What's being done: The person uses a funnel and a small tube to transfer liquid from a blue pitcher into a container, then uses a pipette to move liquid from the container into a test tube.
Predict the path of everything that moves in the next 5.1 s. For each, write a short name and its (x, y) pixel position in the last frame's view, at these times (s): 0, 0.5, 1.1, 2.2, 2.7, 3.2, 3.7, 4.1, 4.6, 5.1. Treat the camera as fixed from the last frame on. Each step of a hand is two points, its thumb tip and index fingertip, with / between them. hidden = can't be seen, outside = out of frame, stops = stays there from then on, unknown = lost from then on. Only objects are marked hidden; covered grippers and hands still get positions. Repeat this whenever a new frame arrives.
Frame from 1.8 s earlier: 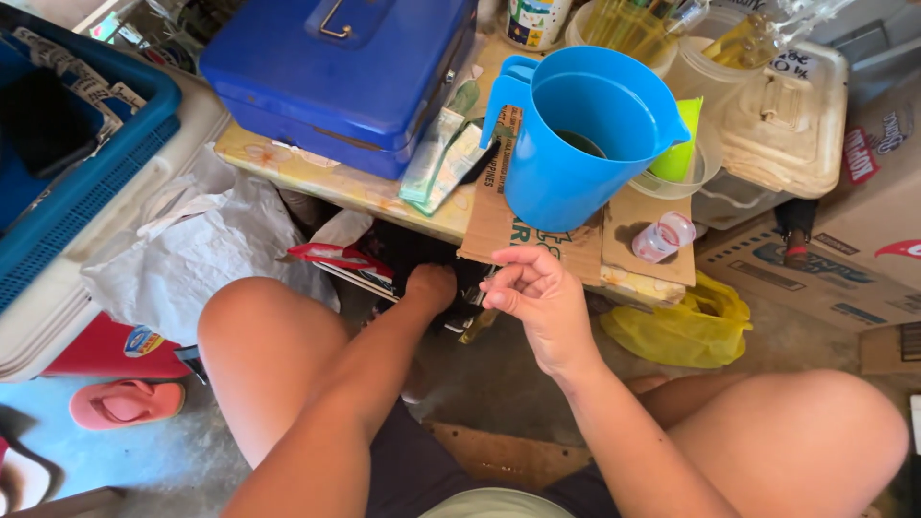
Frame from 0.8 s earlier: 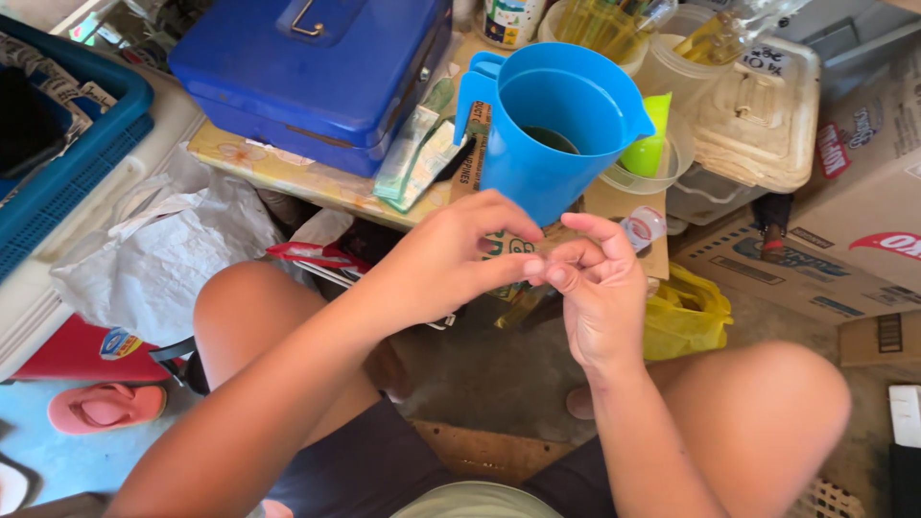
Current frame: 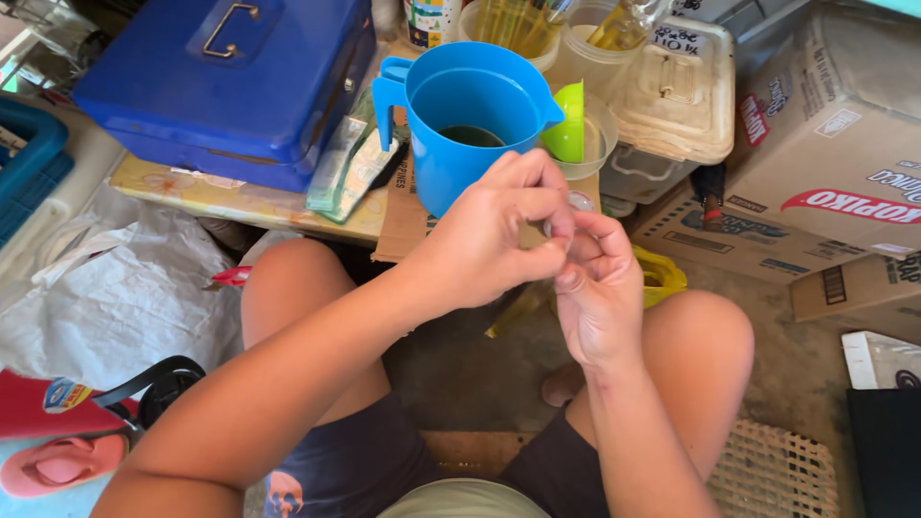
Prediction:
narrow plastic bag of yellow oil: (527, 298) (557, 283) (540, 289) (564, 281) (587, 273) (570, 278) (587, 275) (577, 246) (559, 238) (562, 247)
left hand: (564, 258)/(555, 243) (582, 224)/(597, 181) (560, 239)/(585, 228) (598, 224)/(597, 207) (627, 204)/(611, 225) (619, 152)/(601, 189) (634, 130)/(621, 176) (573, 291)/(553, 229) (517, 281)/(511, 244) (531, 306)/(508, 244)
right hand: (567, 272)/(577, 220) (595, 243)/(588, 234) (578, 253)/(576, 243) (608, 230)/(596, 221) (638, 215)/(613, 238) (632, 230)/(610, 263) (649, 208)/(629, 244) (693, 168)/(681, 190) (660, 167)/(658, 181) (684, 161)/(663, 177)

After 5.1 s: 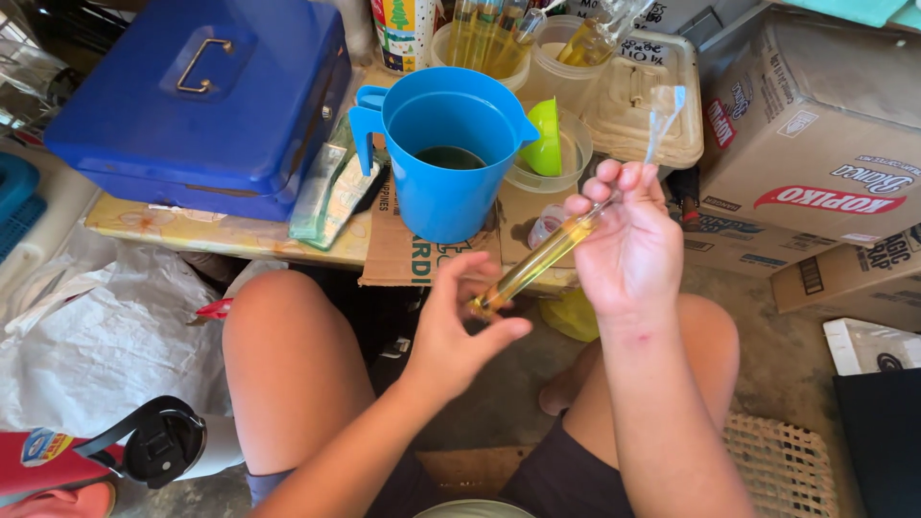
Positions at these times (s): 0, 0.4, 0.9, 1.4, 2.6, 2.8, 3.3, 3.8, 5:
narrow plastic bag of yellow oil: (541, 259) (535, 254) (548, 297) (550, 317) (526, 293) (518, 285) (427, 341) (504, 286) hidden
left hand: (516, 320)/(489, 260) (487, 293)/(480, 272) (494, 274)/(499, 245) (503, 239)/(544, 203) (460, 246)/(469, 262) (449, 264)/(456, 276) (502, 312)/(518, 326) (486, 279)/(490, 270) (506, 249)/(497, 236)
right hand: (650, 169)/(632, 186) (651, 169)/(635, 185) (596, 213)/(590, 238) (556, 262)/(546, 290) (522, 271)/(524, 261) (510, 257)/(512, 249) (508, 287)/(515, 287) (516, 292)/(526, 280) (520, 231)/(516, 232)

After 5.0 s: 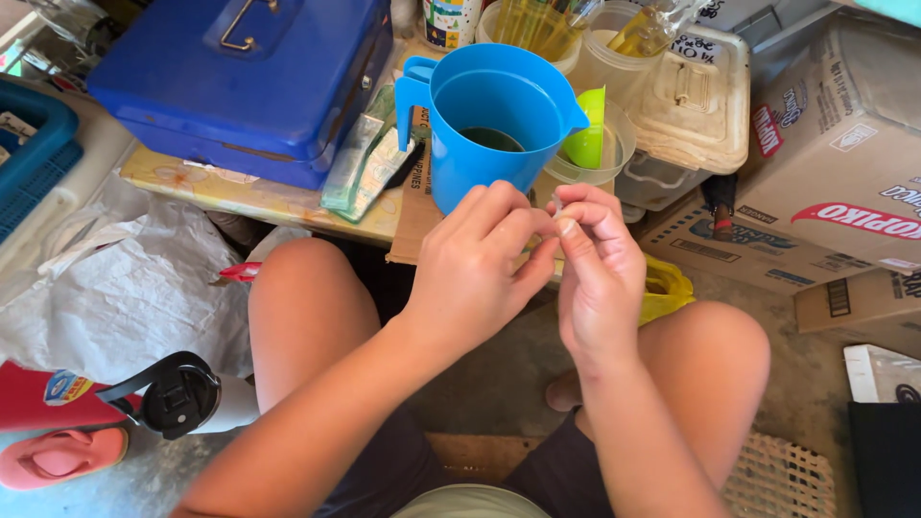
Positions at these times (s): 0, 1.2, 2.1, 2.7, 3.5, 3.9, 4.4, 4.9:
narrow plastic bag of yellow oil: hidden (530, 291) (524, 299) (520, 303) (518, 318) (530, 331) (534, 339) (531, 332)
left hand: (551, 243)/(546, 229) (541, 240)/(530, 236) (531, 247)/(522, 243) (538, 260)/(528, 250) (532, 248)/(529, 246) (539, 244)/(532, 233) (534, 229)/(527, 217) (549, 230)/(541, 216)
right hand: (564, 226)/(560, 226) (566, 242)/(563, 235) (553, 244)/(548, 244) (552, 248)/(552, 248) (551, 243)/(540, 241) (560, 246)/(543, 248) stops

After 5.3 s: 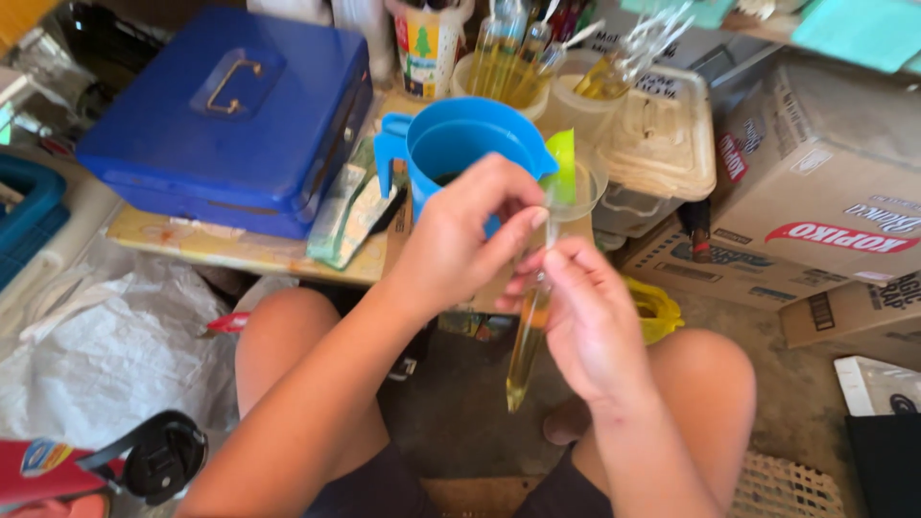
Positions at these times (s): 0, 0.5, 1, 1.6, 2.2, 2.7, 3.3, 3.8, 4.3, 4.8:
narrow plastic bag of yellow oil: (528, 338) (652, 52) (604, 62) (577, 69) stops
black cloth: hidden hidden (392, 309) (392, 309) (386, 321) (383, 325) (358, 334) (358, 318) (352, 326) (233, 372)
left hand: (542, 219)/(530, 201) (493, 82)/(469, 34) (458, 100)/(442, 67) (459, 119)/(445, 90) (445, 367)/(449, 348) (388, 329)/(389, 322) (360, 309)/(353, 307) (362, 315)/(357, 287) (329, 285)/(327, 285) (315, 262)/(319, 249)
right hand: (559, 257)/(543, 261) outside (634, 12)/(631, 14) (591, 61)/(617, 0) (470, 295)/(461, 264) (420, 378)/(409, 340) (372, 322)/(381, 309) (382, 303)/(390, 276) (398, 344)/(404, 288) (361, 317)/(350, 302)

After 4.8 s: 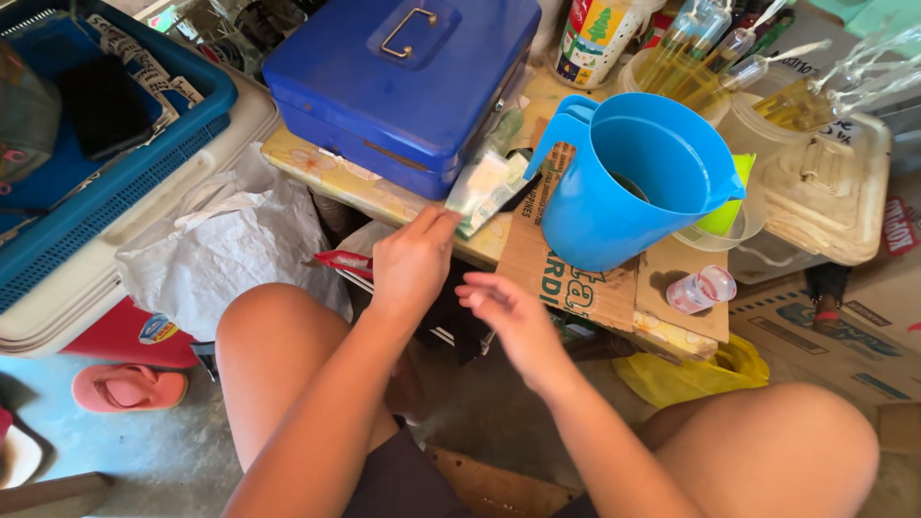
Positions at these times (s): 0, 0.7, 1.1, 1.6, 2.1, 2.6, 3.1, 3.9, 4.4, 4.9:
empty clear plastic sleeve: (468, 209) (452, 245) (452, 260) (415, 241) (397, 238) (403, 242) (401, 242) (518, 311) (615, 322) (703, 336)
empty clear plastic sleeve: hidden (476, 260) (487, 274) (492, 249) (489, 199) (490, 176) (482, 189) (491, 188) stops
left hand: (447, 231)/(454, 219) (471, 280)/(461, 271) (443, 264)/(438, 261) (416, 254)/(407, 253) (376, 239)/(376, 229) (385, 247)/(384, 235) (388, 257)/(383, 235) (499, 337)/(496, 323) (537, 357)/(536, 357) (582, 387)/(581, 389)
right hand: (474, 296)/(463, 278) (488, 232)/(475, 211) (499, 212)/(477, 208) (501, 195)/(477, 193) (508, 173)/(492, 165) (495, 103)/(520, 81) (483, 85)/(533, 40) (569, 254)/(546, 247) (743, 265)/(723, 259) (845, 310)/(811, 292)

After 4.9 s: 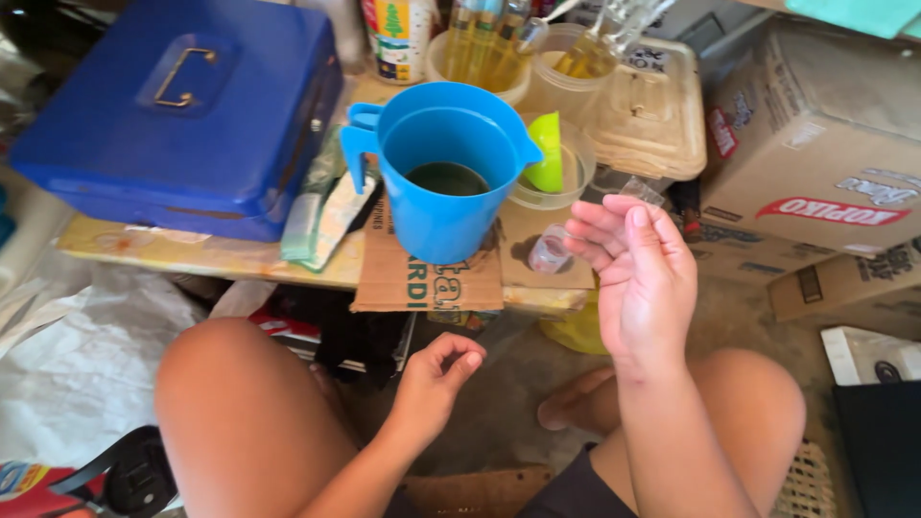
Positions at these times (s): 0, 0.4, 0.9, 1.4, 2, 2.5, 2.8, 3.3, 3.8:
blue plastic pitcher: (448, 171) (448, 171) (448, 171) (448, 171) (448, 171) (448, 171) (451, 166) (469, 166) (478, 164)
empty clear plastic sleeve: (554, 273) (608, 250) (606, 272) (604, 283) (593, 273) (587, 276) (594, 279) (578, 304) (596, 288)
left hand: (478, 356)/(480, 358) (472, 298)/(476, 298) (522, 245)/(509, 248) (620, 279)/(592, 265) (584, 206)/(552, 205) (320, 100)/(347, 114) (336, 87)/(374, 131) (409, 48)/(392, 106) (453, 47)/(434, 83)
right hand: (640, 212)/(613, 204) (730, 213)/(732, 209) (696, 281)/(692, 270) (628, 292)/(622, 250) (613, 256)/(605, 255) (608, 247)/(603, 242) (623, 247)/(619, 243) (633, 247)/(624, 248) (625, 254)/(614, 249)

